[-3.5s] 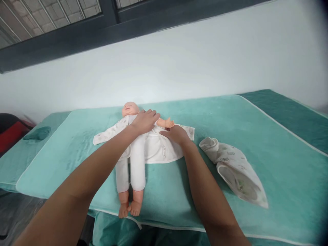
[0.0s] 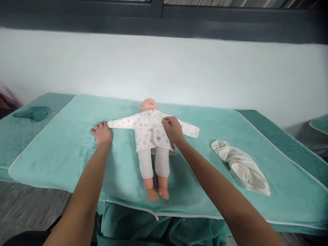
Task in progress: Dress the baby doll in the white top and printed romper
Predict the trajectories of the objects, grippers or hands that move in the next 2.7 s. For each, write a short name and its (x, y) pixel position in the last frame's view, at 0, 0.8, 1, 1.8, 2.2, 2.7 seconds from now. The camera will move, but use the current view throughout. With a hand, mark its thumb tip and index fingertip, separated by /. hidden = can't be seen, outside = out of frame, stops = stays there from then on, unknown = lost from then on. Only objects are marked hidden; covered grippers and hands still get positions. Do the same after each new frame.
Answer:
left hand: (105, 128)/(106, 123) (104, 128)/(105, 124) (105, 128)/(105, 125) (105, 128)/(105, 123) (105, 130)/(104, 126) (139, 125)/(137, 124)
right hand: (168, 122)/(166, 121) (151, 112)/(151, 115) (155, 135)/(154, 125) (168, 136)/(166, 139) (167, 128)/(166, 129) (169, 129)/(163, 122)

